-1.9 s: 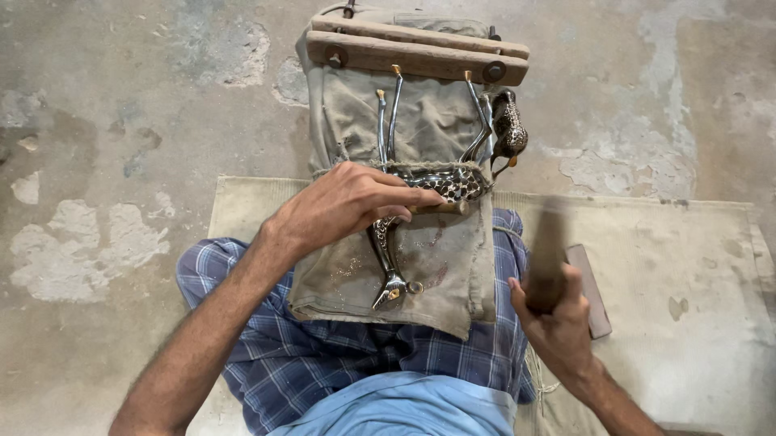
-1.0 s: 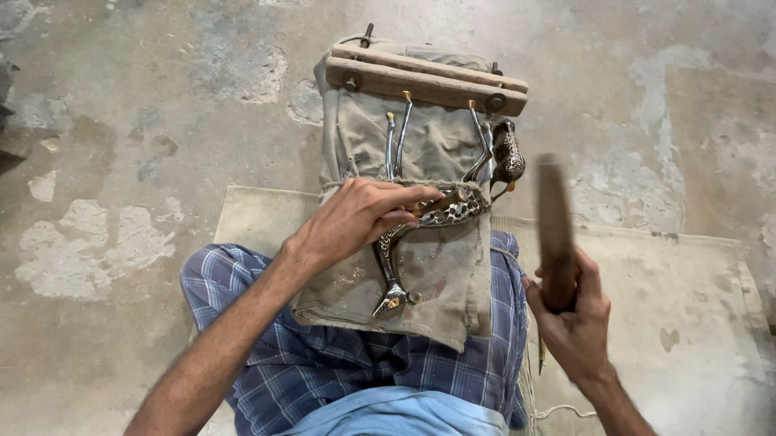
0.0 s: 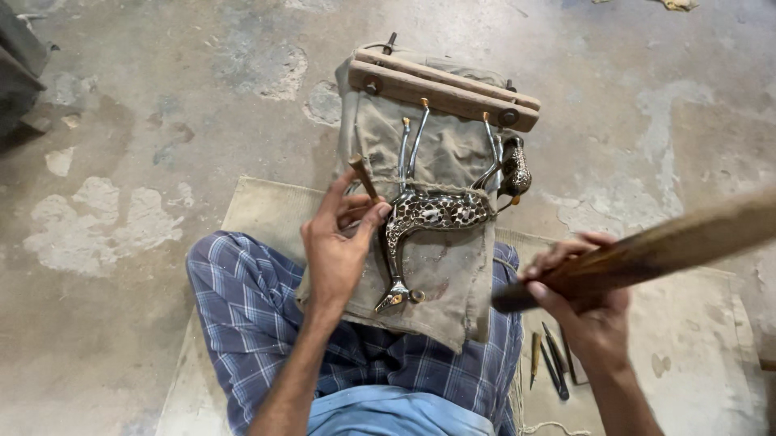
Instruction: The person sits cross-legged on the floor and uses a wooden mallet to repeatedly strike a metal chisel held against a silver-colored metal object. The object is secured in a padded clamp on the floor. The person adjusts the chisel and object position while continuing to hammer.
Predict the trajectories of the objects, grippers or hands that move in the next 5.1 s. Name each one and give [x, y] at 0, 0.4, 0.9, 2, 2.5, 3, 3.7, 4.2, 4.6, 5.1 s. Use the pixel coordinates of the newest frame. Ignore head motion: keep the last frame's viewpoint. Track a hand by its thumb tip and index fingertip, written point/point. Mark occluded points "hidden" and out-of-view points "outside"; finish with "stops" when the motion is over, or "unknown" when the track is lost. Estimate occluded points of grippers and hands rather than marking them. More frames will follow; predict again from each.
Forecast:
wooden mallet stick: [643, 252] [496, 143] [516, 145] [447, 137] [463, 138] [499, 142] [494, 140] [562, 138] [477, 132] [551, 157]
small metal chisel: [365, 180] [365, 188] [369, 199] [363, 195] [364, 196] [366, 193] [368, 189] [375, 192] [372, 189] [398, 178]
left hand: [383, 207]/[364, 165] [382, 208]/[361, 177] [383, 210]/[369, 191] [382, 213]/[361, 186] [384, 213]/[362, 184] [388, 211]/[362, 182] [390, 210]/[364, 180] [391, 214]/[367, 179] [391, 214]/[368, 180] [400, 201]/[396, 165]
right hand: [541, 296]/[574, 248] [509, 229]/[523, 170] [504, 151]/[432, 142] [482, 161]/[426, 106] [484, 155]/[433, 106] [490, 151]/[443, 103] [488, 150]/[442, 99] [506, 163]/[460, 111] [498, 141]/[458, 85] [545, 184]/[529, 124]

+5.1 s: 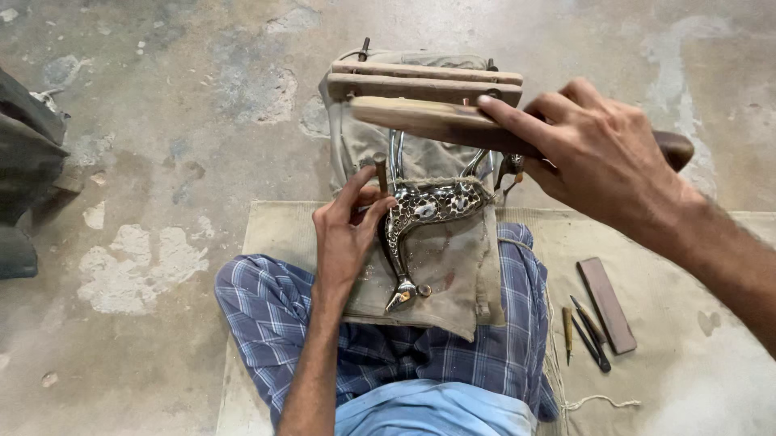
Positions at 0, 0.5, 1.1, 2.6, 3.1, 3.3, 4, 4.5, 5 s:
wooden mallet stick: [519, 131] [510, 125] [536, 147] [530, 156] [543, 175] [554, 186] [547, 168] [527, 162] [543, 152]
small metal chisel: [382, 179] [381, 178] [380, 181] [384, 181] [382, 181] [381, 176] [368, 184] [370, 192] [370, 196]
left hand: [389, 200]/[377, 167] [392, 201]/[376, 166] [390, 203]/[376, 168] [387, 203]/[379, 167] [383, 200]/[378, 164] [387, 203]/[375, 167] [379, 201]/[363, 169] [388, 209]/[362, 177] [386, 206]/[364, 181]
right hand: [521, 158]/[487, 103] [533, 162]/[512, 102] [539, 156]/[493, 124] [546, 185]/[521, 138] [549, 188]/[516, 151] [550, 190]/[507, 162] [550, 182]/[514, 145] [530, 169]/[488, 145] [521, 158]/[464, 138]

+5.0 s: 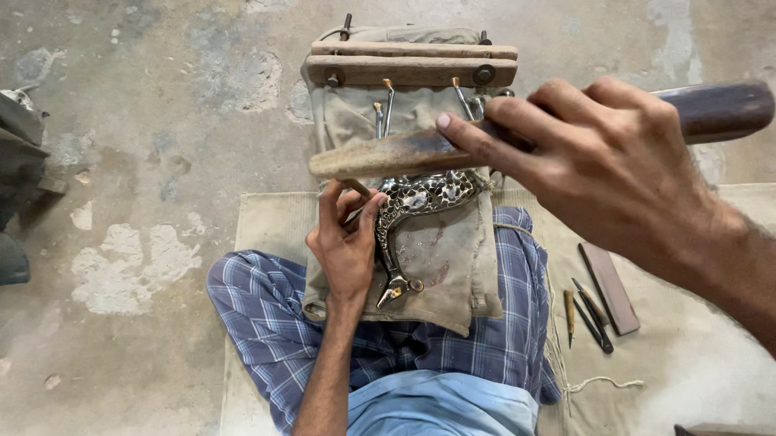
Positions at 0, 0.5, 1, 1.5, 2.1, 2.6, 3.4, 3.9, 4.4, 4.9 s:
wooden mallet stick: [541, 138] [546, 134] [509, 127] [488, 120] [558, 132] [470, 126] [586, 159] [513, 217] [511, 225] [532, 200]
small metal chisel: [359, 188] [358, 183] [359, 181] [361, 176] [359, 184] [353, 179] [419, 169] [423, 177] [427, 173] [426, 168]
left hand: [376, 198]/[351, 173] [377, 198]/[351, 173] [379, 199]/[354, 171] [378, 200]/[352, 166] [377, 198]/[350, 168] [374, 197]/[343, 167] [401, 194]/[422, 161] [398, 196]/[427, 173] [398, 196]/[427, 168] [400, 195]/[424, 160]
right hand: [518, 144]/[451, 126] [532, 138]/[468, 123] [515, 146]/[469, 103] [525, 155]/[476, 92] [554, 136]/[483, 115] [488, 132]/[434, 95] [495, 252]/[504, 237] [526, 249]/[544, 213] [528, 264]/[535, 227] [527, 242]/[554, 191]

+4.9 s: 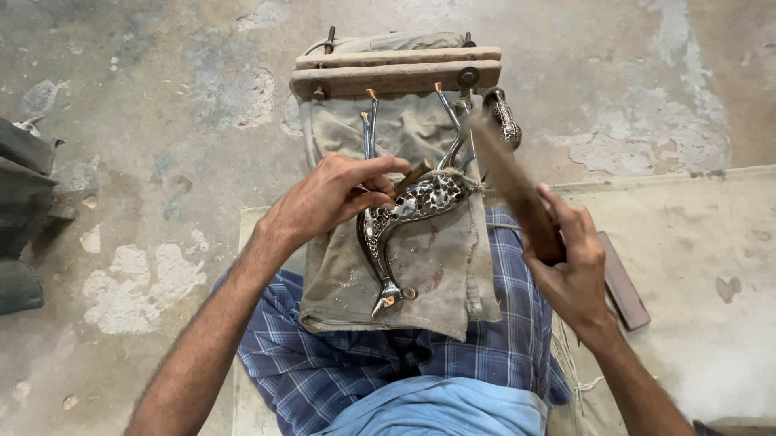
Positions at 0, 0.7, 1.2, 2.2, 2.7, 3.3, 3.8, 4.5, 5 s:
wooden mallet stick: [524, 200] [526, 200] [539, 196] [501, 221] [505, 214] [508, 198] [523, 197] [539, 190] [540, 197]
right hand: [523, 242]/[544, 189] [524, 244]/[542, 192] [526, 254]/[537, 198] [524, 257]/[530, 215] [514, 265]/[523, 221] [530, 250]/[534, 191] [537, 244]/[544, 177] [535, 245]/[556, 185] [532, 256]/[540, 198]

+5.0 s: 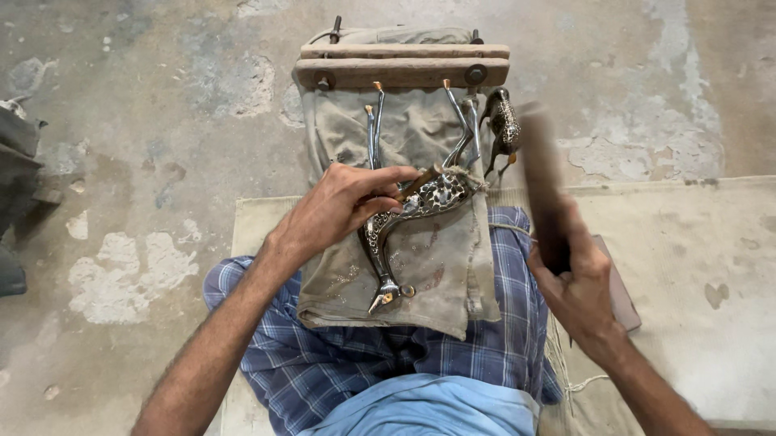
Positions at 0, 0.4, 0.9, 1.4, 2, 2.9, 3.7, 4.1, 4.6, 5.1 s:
wooden mallet stick: [546, 196] [535, 209] [538, 203] [509, 197] [539, 203] [520, 190] [510, 210] [524, 206] [507, 213] [516, 213]
right hand: [534, 255]/[547, 197] [530, 251]/[561, 196] [531, 260]/[542, 202] [532, 247]/[537, 188] [563, 236]/[549, 177] [548, 235]/[553, 172] [533, 253]/[547, 194] [527, 257]/[540, 202] stops

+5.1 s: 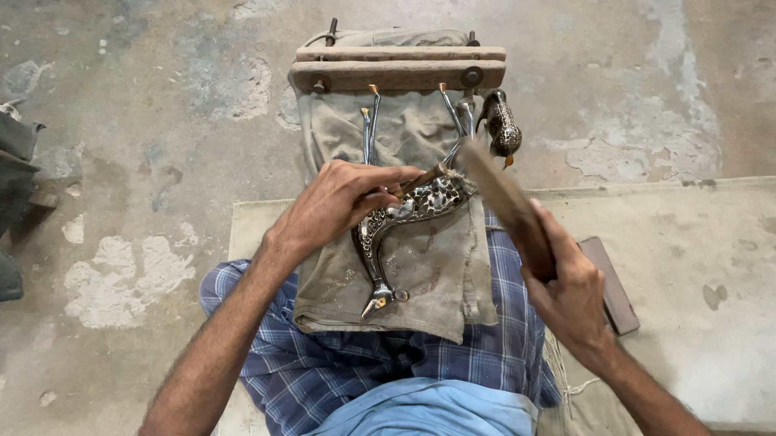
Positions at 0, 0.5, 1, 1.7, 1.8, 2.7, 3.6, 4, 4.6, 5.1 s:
wooden mallet stick: [514, 216] [502, 213] [542, 204] [522, 197] [527, 182] [540, 181] [544, 197] [525, 210] [508, 208] [510, 184]
small metal chisel: [422, 180] [415, 170] [420, 170] [419, 167] [419, 167] [421, 173] [426, 178] [427, 178] [424, 177] [417, 161]
left hand: [396, 209]/[423, 175] [397, 200]/[412, 157] [398, 201]/[415, 161] [399, 195]/[416, 158] [399, 196]/[415, 160] [402, 203]/[420, 165] [404, 203]/[427, 169] [404, 204]/[429, 171] [400, 206]/[424, 171] [399, 192]/[415, 155]
right hand: [526, 258]/[544, 207] [530, 259]/[531, 201] [540, 238]/[546, 178] [546, 240]/[554, 179] [543, 237]/[555, 173] [533, 251]/[551, 189] [527, 257]/[552, 201] [525, 257]/[549, 205] [527, 265]/[545, 204] [535, 238]/[540, 172]

